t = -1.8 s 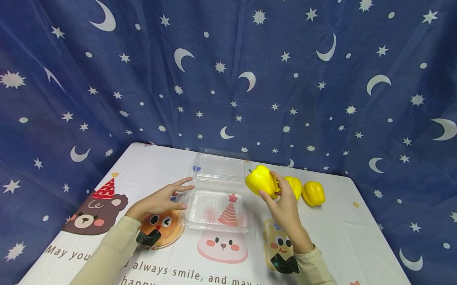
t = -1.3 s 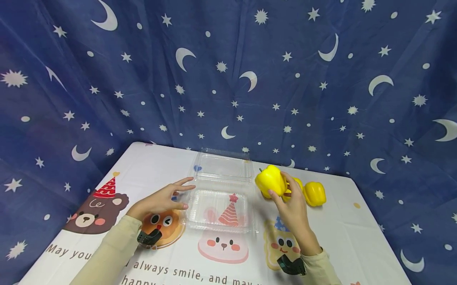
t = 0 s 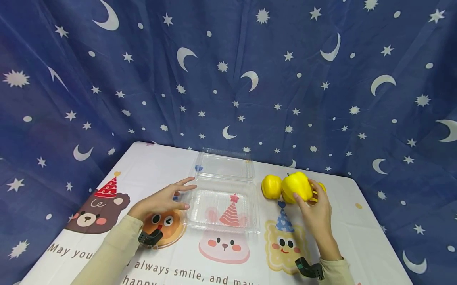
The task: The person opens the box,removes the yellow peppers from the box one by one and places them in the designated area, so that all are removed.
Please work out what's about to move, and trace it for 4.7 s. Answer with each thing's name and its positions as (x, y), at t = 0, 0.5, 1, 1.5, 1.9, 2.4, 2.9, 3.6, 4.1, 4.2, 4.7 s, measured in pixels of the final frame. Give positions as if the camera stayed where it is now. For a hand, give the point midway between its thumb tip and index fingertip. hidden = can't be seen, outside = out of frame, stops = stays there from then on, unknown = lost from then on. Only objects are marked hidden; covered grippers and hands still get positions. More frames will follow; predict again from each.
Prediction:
yellow bell pepper: (297, 187) (309, 187) (319, 187) (327, 188) (333, 189) (338, 189) (342, 193) (338, 198) stops
right hand: (301, 187) (314, 187) (324, 186) (331, 186) (339, 187) (346, 189) (350, 193) (343, 198) stops

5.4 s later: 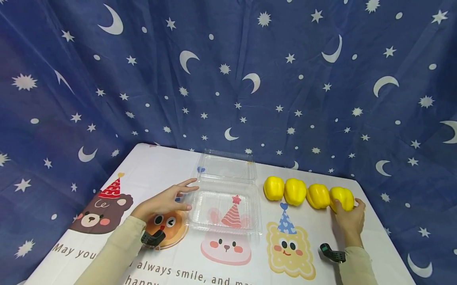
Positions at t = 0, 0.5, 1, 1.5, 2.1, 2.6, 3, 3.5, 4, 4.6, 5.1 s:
left hand: (195, 197) (195, 197) (195, 198) (195, 198) (194, 197) (194, 198) (194, 193) (193, 190) (193, 188) (194, 187) (197, 188)
right hand: (349, 199) (353, 200) (355, 198) (349, 192) (333, 188) (321, 187) (311, 188) (301, 186) (295, 186) (284, 188) (278, 188)

